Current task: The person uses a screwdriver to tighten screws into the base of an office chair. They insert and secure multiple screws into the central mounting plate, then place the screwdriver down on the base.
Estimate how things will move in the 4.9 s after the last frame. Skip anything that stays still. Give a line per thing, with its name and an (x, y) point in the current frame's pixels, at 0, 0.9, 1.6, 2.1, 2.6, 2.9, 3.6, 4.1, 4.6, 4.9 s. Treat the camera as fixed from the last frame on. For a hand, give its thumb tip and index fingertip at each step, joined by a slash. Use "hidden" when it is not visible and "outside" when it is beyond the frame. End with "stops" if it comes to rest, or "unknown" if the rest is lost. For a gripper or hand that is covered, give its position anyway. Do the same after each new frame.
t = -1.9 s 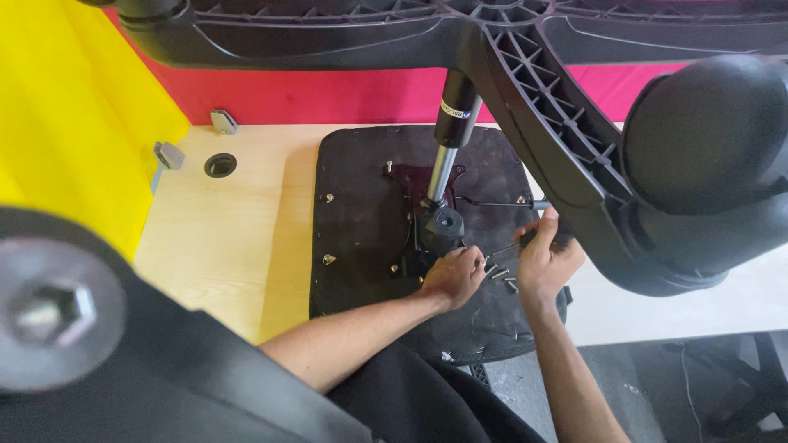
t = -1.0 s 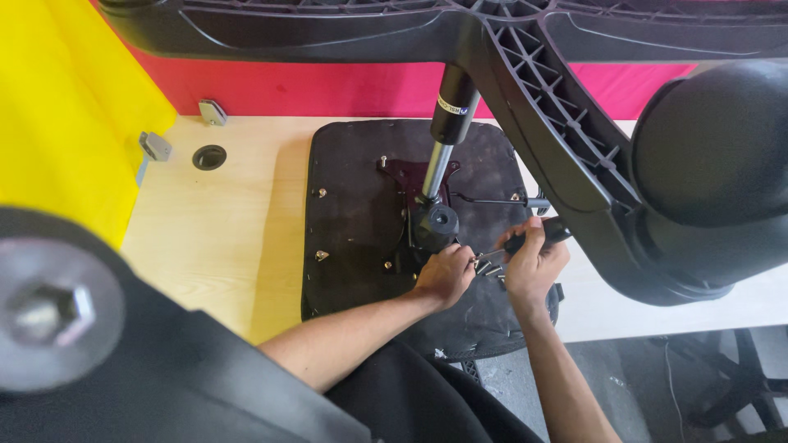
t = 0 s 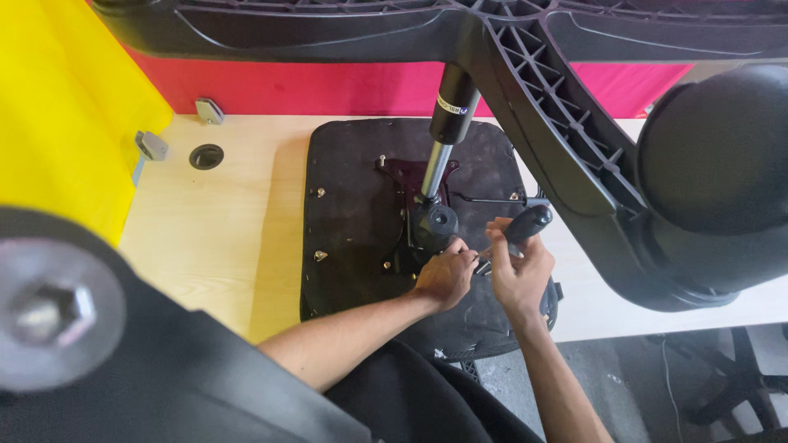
black-handled screwdriver: (513, 235) (516, 236) (523, 235) (508, 233) (511, 229) (504, 226) (521, 224) (491, 234) stops
right hand: (498, 231)/(498, 223) (496, 233)/(498, 231) (509, 235)/(509, 226) (483, 231)/(494, 225) (494, 234)/(499, 226) (483, 226)/(495, 230) (509, 223)/(510, 217) (483, 252)/(491, 257) stops

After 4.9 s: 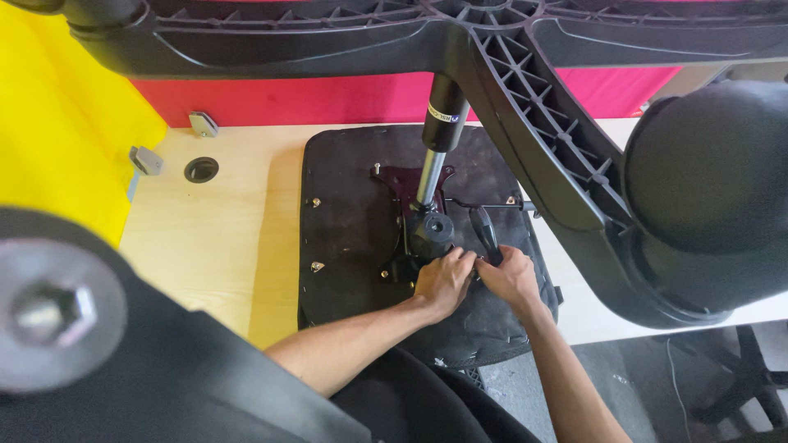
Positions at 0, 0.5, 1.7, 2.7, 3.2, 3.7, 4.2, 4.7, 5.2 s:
black-handled screwdriver: (489, 241) (488, 242) (529, 233) (516, 233) (507, 235) (510, 239) (498, 228) (528, 232) (495, 232)
right hand: (479, 260)/(490, 265) (480, 260)/(498, 253) (528, 211)/(520, 225) (503, 226)/(508, 227) (492, 239)/(498, 231) (496, 241)/(502, 224) (479, 231)/(502, 235) (514, 213)/(520, 225) (485, 245)/(493, 254)

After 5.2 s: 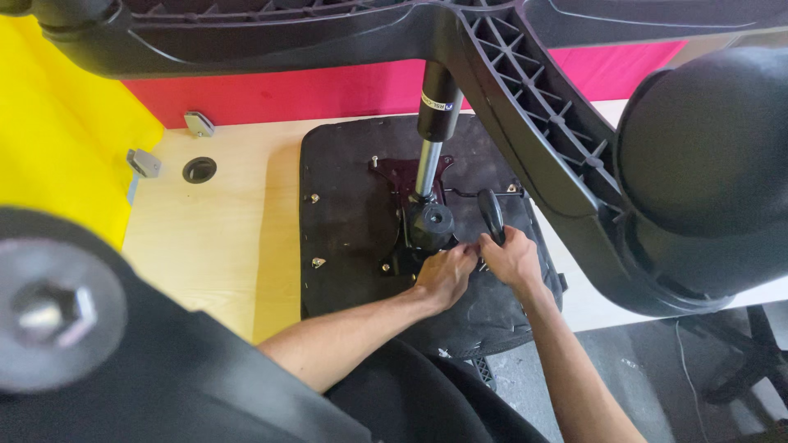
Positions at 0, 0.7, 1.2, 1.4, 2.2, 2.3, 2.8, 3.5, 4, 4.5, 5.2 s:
black-handled screwdriver: (495, 225) (495, 229) (494, 231) (494, 231) (496, 229) (497, 227) (518, 227) (496, 225) (505, 232) (507, 232) (497, 224)
right hand: (485, 239)/(494, 247) (485, 238)/(495, 248) (484, 242)/(494, 256) (484, 242)/(494, 256) (485, 239)/(494, 250) (486, 232)/(496, 248) (499, 212)/(505, 223) (480, 232)/(489, 225) (483, 232)/(502, 227) (490, 232)/(498, 225) (479, 229)/(488, 230)

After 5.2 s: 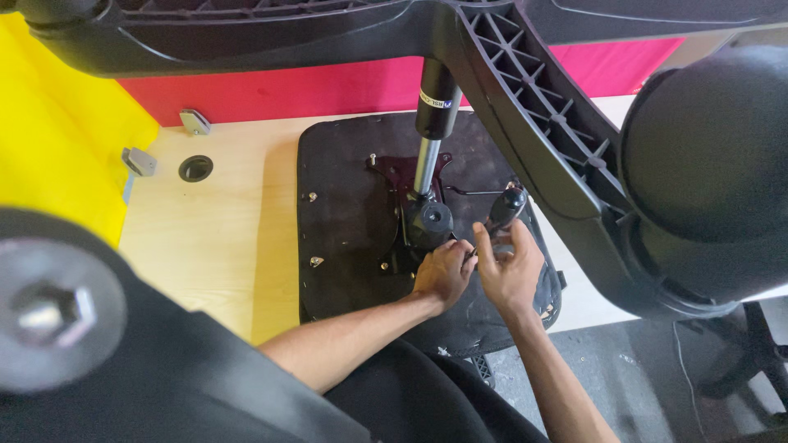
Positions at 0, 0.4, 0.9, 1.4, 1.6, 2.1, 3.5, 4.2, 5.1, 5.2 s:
black-handled screwdriver: (496, 221) (517, 219) (498, 234) (496, 234) (499, 234) (499, 233) (508, 234) (504, 232) (507, 239) (505, 238)
right hand: (479, 227)/(487, 227) (502, 213)/(505, 215) (486, 243)/(498, 253) (487, 243)/(497, 255) (490, 242)/(500, 253) (490, 240)/(497, 252) (494, 228)/(499, 226) (487, 234)/(496, 226) (485, 237)/(499, 229) (479, 237)/(497, 230)

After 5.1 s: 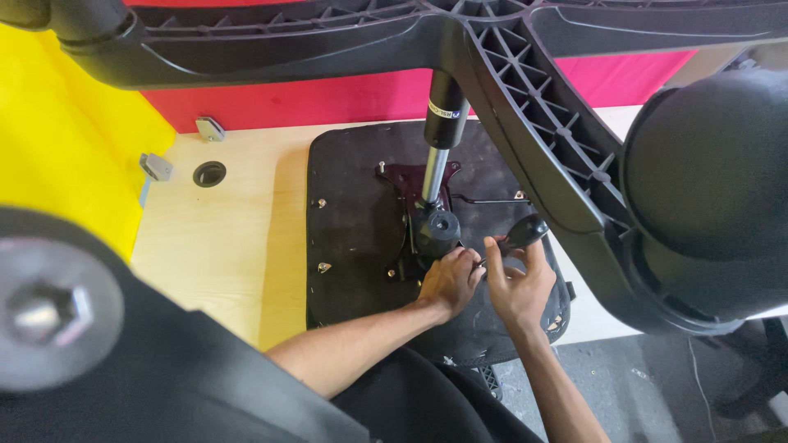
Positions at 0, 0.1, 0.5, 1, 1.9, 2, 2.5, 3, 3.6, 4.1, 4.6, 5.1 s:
black-handled screwdriver: (512, 242) (510, 242) (510, 236) (501, 237) (491, 239) (493, 239) (492, 240) (495, 240) (497, 239) (497, 240) (522, 248) (518, 233)
right hand: (490, 241)/(504, 233) (484, 240)/(502, 233) (492, 238)/(494, 231) (491, 257)/(504, 256) (485, 262)/(494, 263) (486, 262)/(495, 263) (484, 261)/(494, 262) (487, 263)/(496, 264) (488, 263)/(496, 264) (487, 264)/(494, 267) (524, 227)/(516, 234) (504, 230)/(508, 228)

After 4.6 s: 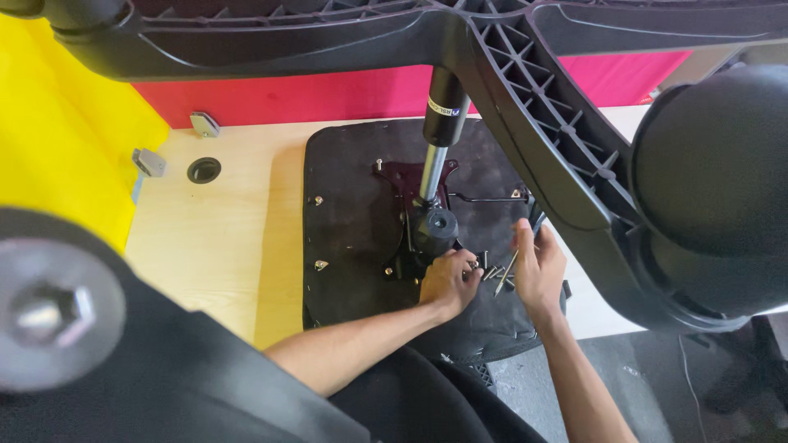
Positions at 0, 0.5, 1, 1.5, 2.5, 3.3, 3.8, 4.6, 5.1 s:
black-handled screwdriver: (522, 246) (518, 232) (516, 236) (504, 232) (507, 229) (488, 236) stops
right hand: (524, 225)/(516, 233) (504, 228)/(509, 226) (501, 233)/(504, 230) (492, 238)/(493, 220) (486, 230)/(504, 229) (483, 256)/(494, 248) (485, 258)/(493, 260) stops

